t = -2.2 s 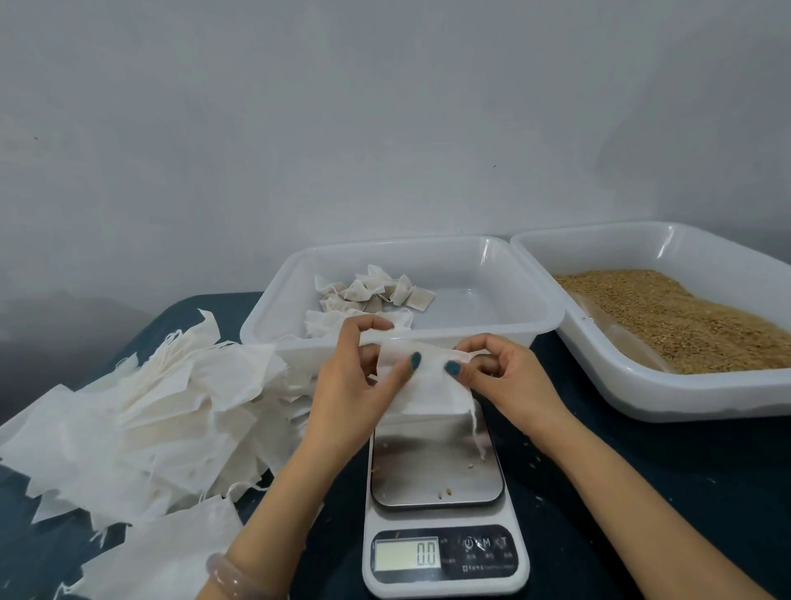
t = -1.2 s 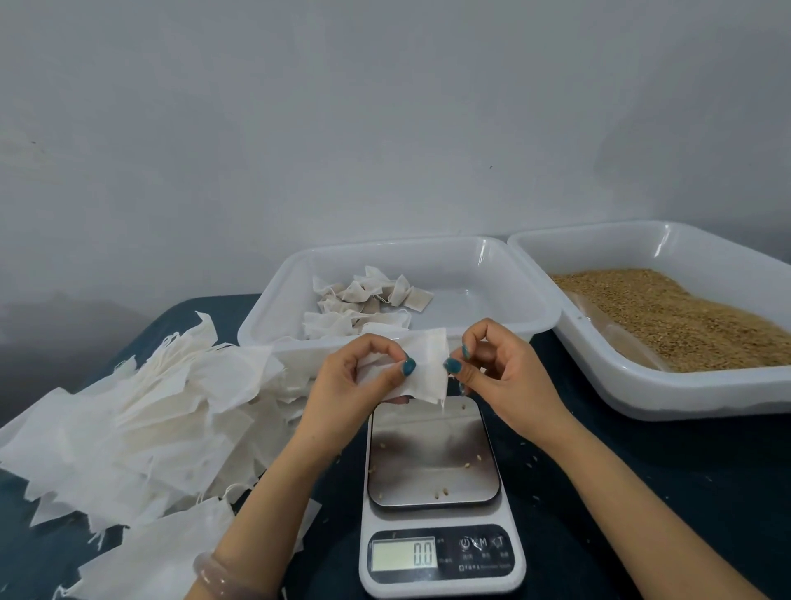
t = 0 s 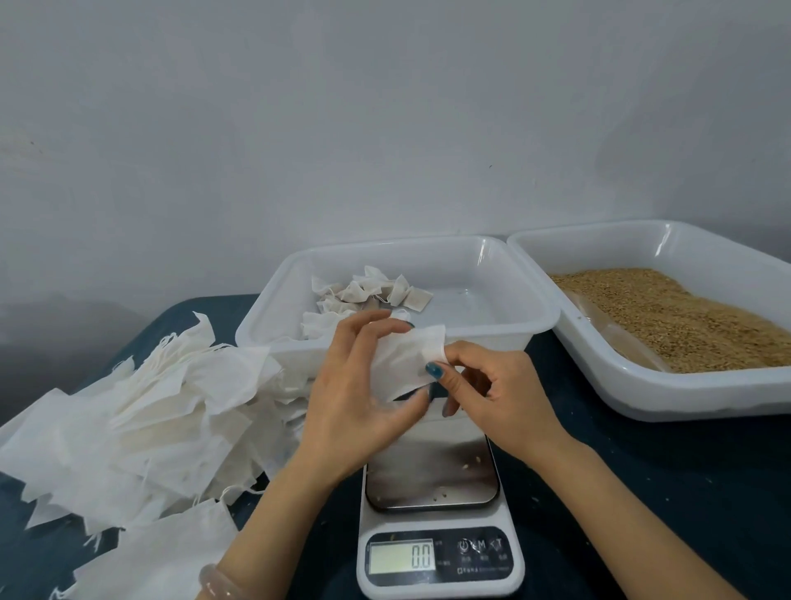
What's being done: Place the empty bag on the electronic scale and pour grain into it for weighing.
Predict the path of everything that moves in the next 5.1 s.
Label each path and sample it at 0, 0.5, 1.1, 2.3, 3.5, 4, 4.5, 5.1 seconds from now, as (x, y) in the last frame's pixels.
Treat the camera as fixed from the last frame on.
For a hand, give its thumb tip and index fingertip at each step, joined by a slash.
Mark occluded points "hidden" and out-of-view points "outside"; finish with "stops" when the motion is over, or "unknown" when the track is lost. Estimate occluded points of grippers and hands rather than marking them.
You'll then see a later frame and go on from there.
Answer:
white drawstring filter bag: (405, 361) (403, 386) (407, 392) (407, 391) (399, 380) (387, 368) (377, 372) (384, 386)
clear plastic scoop: (613, 332) (613, 332) (613, 332) (626, 311) (610, 309) (581, 264) (461, 331) (450, 346)
left hand: (427, 386)/(410, 330) (422, 402)/(412, 369) (410, 409)/(405, 390) (410, 409)/(402, 392) (405, 401)/(401, 378) (400, 387)/(409, 361) (395, 383)/(403, 363) (406, 403)/(403, 371)
right hand: (431, 365)/(430, 367) (423, 381)/(413, 374) (530, 291)/(518, 275) (654, 343)/(645, 313) (643, 302)/(676, 325) (630, 280)/(615, 297) (532, 322)/(507, 310) (519, 303)/(489, 296)

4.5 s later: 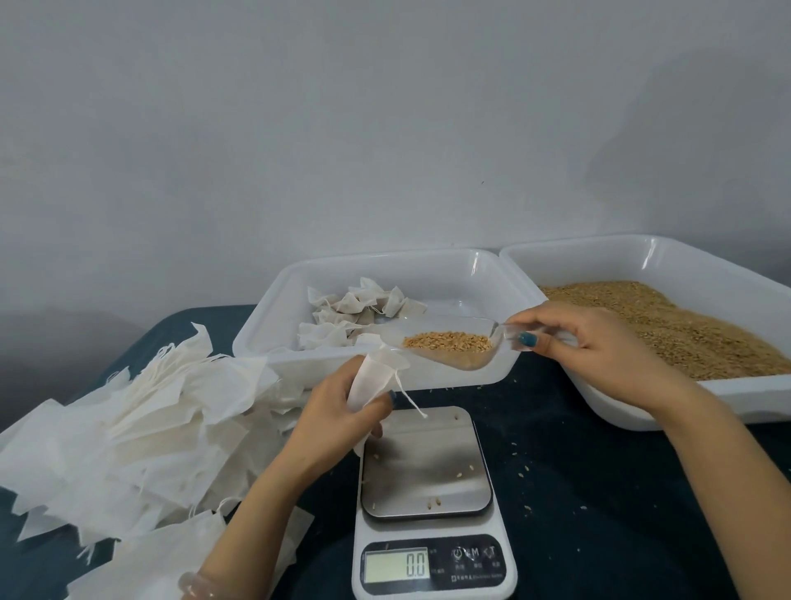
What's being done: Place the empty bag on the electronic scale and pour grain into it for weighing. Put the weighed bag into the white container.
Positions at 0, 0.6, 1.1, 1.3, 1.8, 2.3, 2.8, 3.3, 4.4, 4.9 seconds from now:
white drawstring filter bag: (373, 382) (380, 397) (384, 403) (384, 405) (381, 407) (369, 400) (377, 410) (423, 429) (401, 437) (416, 432)
clear plastic scoop: (455, 343) (444, 357) (436, 356) (435, 354) (436, 348) (437, 344) (579, 304) hidden (610, 348) (610, 348)
left hand: (390, 393)/(398, 374) (402, 413)/(398, 382) (415, 421)/(406, 388) (414, 420)/(407, 386) (406, 413)/(406, 387) (399, 390)/(395, 381) (390, 369)/(408, 386) (396, 390)/(433, 389) (366, 367)/(389, 375) (406, 398)/(416, 394)
right hand: (522, 334)/(499, 322) (510, 315)/(481, 309) (493, 308)/(472, 293) (495, 303)/(473, 288) (503, 296)/(480, 282) (528, 325)/(496, 317) (632, 302)/(629, 313) (538, 312)/(529, 291) (461, 376)/(480, 413) (461, 381)/(478, 415)

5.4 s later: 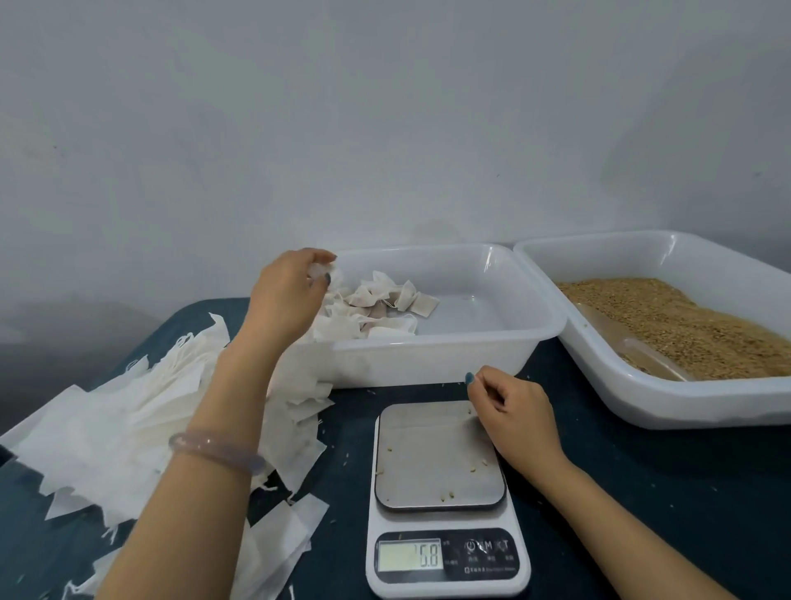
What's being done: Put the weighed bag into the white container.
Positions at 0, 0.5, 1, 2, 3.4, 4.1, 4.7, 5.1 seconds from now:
white drawstring filter bag: hidden hidden hidden (327, 271) (467, 360) (456, 364) (426, 381) (427, 377)
left hand: (317, 271)/(332, 256) (313, 313)/(292, 330) (206, 329)/(201, 313) (269, 237)/(286, 223) (440, 387)/(437, 373) (430, 373)/(425, 377) (433, 382)/(414, 363) (420, 376)/(402, 369)
right hand: (472, 380)/(488, 412) (471, 382)/(489, 412) (470, 383)/(487, 414) (472, 378)/(489, 411) (509, 338)/(515, 391) (481, 372)/(496, 346) (442, 381)/(447, 378) (458, 371)/(450, 367)

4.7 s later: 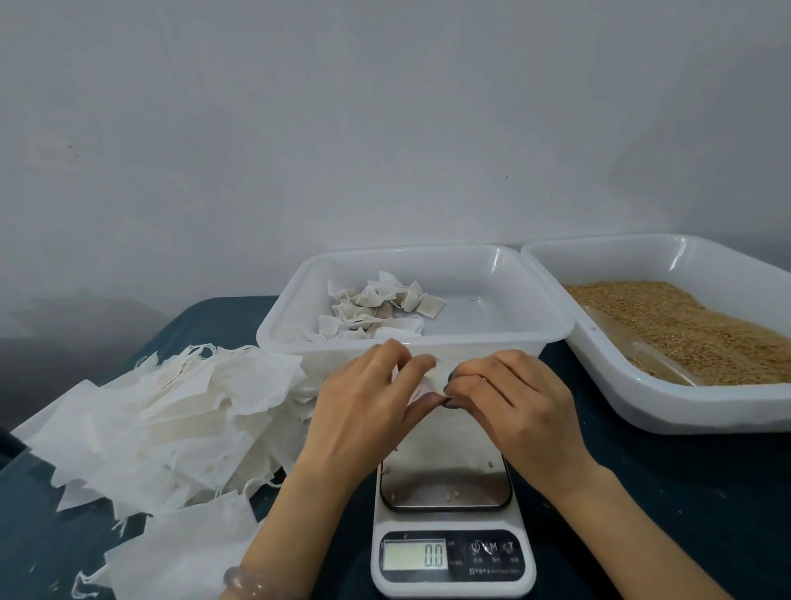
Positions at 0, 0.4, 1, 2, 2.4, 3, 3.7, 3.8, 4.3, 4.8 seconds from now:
clear plastic scoop: (637, 346) (637, 346) (637, 346) (637, 346) (637, 346) (618, 335) (621, 327) (619, 330) (624, 315) (547, 276)
white drawstring filter bag: (433, 381) (434, 377) (422, 401) (418, 400) (413, 394) (412, 397) (415, 398) (416, 399) (409, 390) (397, 380)
left hand: (440, 383)/(421, 363) (427, 376)/(409, 369) (443, 424)/(442, 377) (437, 416)/(421, 407) (431, 411)/(413, 405) (425, 409)/(408, 406) (425, 411)/(406, 407) (427, 411)/(408, 408) (430, 401)/(410, 400) (420, 390)/(412, 381)
right hand: (448, 382)/(454, 379) (465, 371)/(457, 368) (457, 374)/(442, 401) (456, 402)/(443, 395) (540, 323)/(529, 301) (628, 348)/(662, 371) (660, 351)/(637, 326) (635, 347)/(624, 344) (637, 316)/(661, 341) (599, 291)/(591, 283)

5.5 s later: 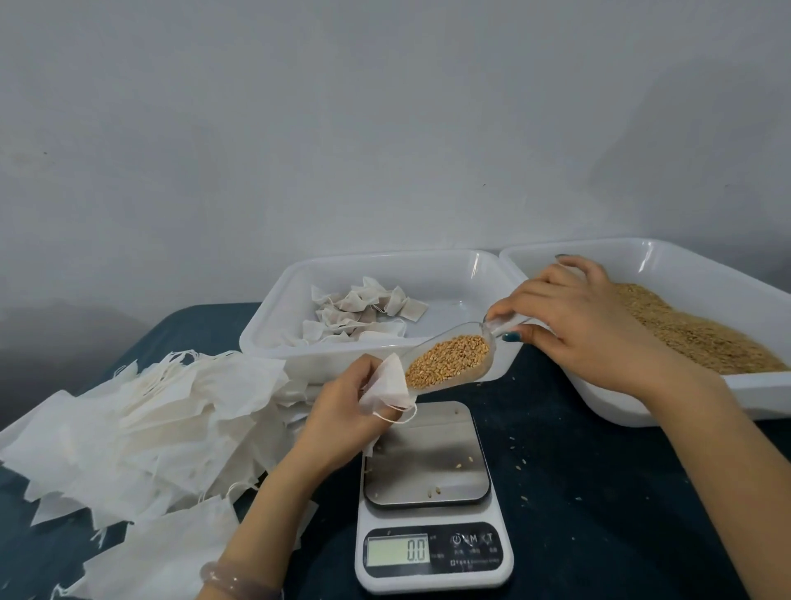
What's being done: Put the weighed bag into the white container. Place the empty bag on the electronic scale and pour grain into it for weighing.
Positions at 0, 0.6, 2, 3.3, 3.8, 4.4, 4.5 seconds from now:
clear plastic scoop: (452, 355) (439, 353) (510, 284) (606, 349) stops
white drawstring filter bag: (387, 388) (388, 399) (363, 393) (403, 419) (402, 419) (409, 418) (409, 416)
left hand: (404, 403)/(387, 388) (419, 409)/(403, 382) (373, 346)/(375, 376) (371, 364)/(389, 376) (359, 364)/(370, 379) (396, 387)/(395, 383) (395, 381)/(404, 379)
right hand: (513, 333)/(493, 317) (488, 306)/(470, 290) (572, 291)/(556, 282) (480, 327)/(482, 343) (474, 374)/(495, 410) stops

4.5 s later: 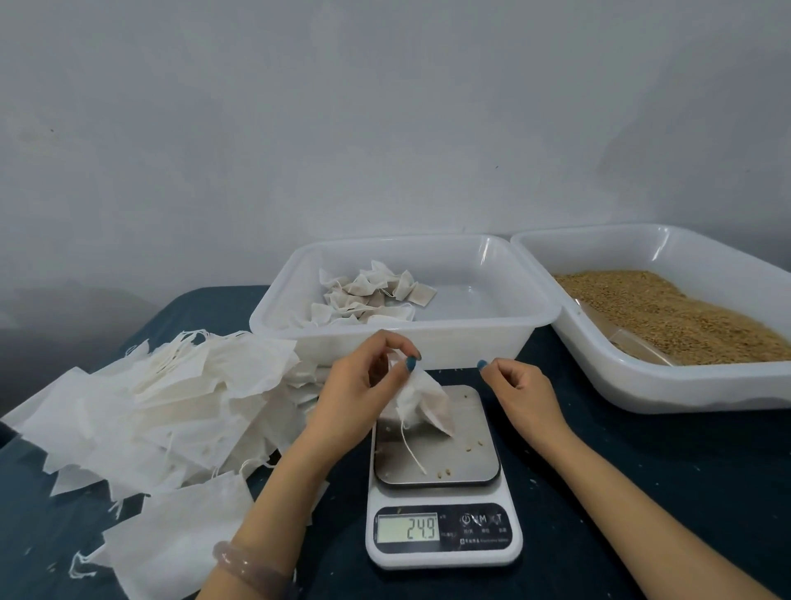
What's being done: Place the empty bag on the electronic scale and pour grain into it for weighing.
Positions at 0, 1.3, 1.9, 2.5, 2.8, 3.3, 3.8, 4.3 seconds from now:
white drawstring filter bag: (419, 397) hidden (325, 300) stops
white drawstring filter bag: hidden hidden hidden (276, 321) (384, 317) (441, 394) (445, 362) (453, 353)
left hand: (406, 363)/(415, 361) (304, 300)/(301, 312) (231, 339)/(228, 357) (244, 255)/(252, 253) (341, 260)/(350, 264) (406, 344)/(413, 344) (425, 346)/(420, 348) (440, 362)/(438, 356)
right hand: (481, 363)/(504, 397) (477, 365)/(500, 398) (477, 366)/(497, 398) (476, 366)/(493, 399) (479, 363)/(492, 395) (437, 373)/(441, 363) (472, 353)/(478, 349) (465, 359)/(449, 356)

